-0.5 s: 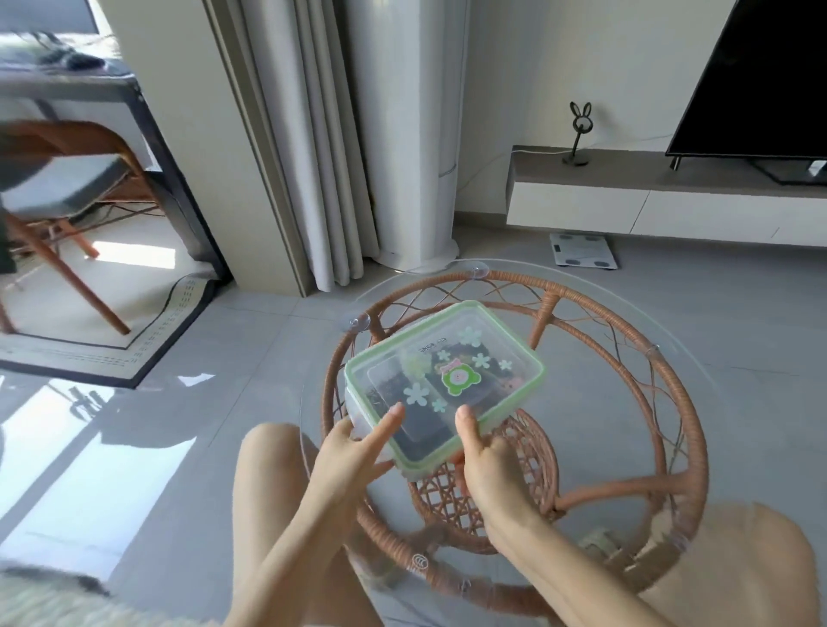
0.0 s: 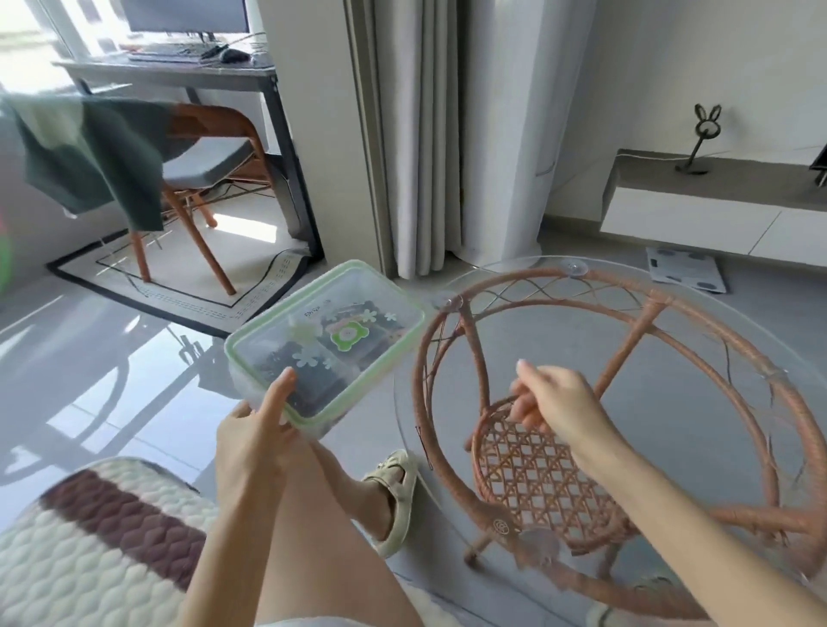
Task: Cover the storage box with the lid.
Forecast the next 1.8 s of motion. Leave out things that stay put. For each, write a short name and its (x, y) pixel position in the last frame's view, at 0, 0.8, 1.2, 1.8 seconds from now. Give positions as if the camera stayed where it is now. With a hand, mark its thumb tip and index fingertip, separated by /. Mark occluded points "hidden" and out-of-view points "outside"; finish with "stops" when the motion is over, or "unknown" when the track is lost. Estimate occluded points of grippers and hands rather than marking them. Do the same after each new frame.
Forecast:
clear storage box with green-rimmed floral lid: (329, 344) (347, 398) (386, 435) (527, 451)
left hand: (300, 370)/(297, 389) (321, 406)/(306, 422) (360, 439)/(347, 449) (495, 455)/(490, 467)
right hand: (521, 358)/(508, 391) (654, 387)/(658, 385) stops

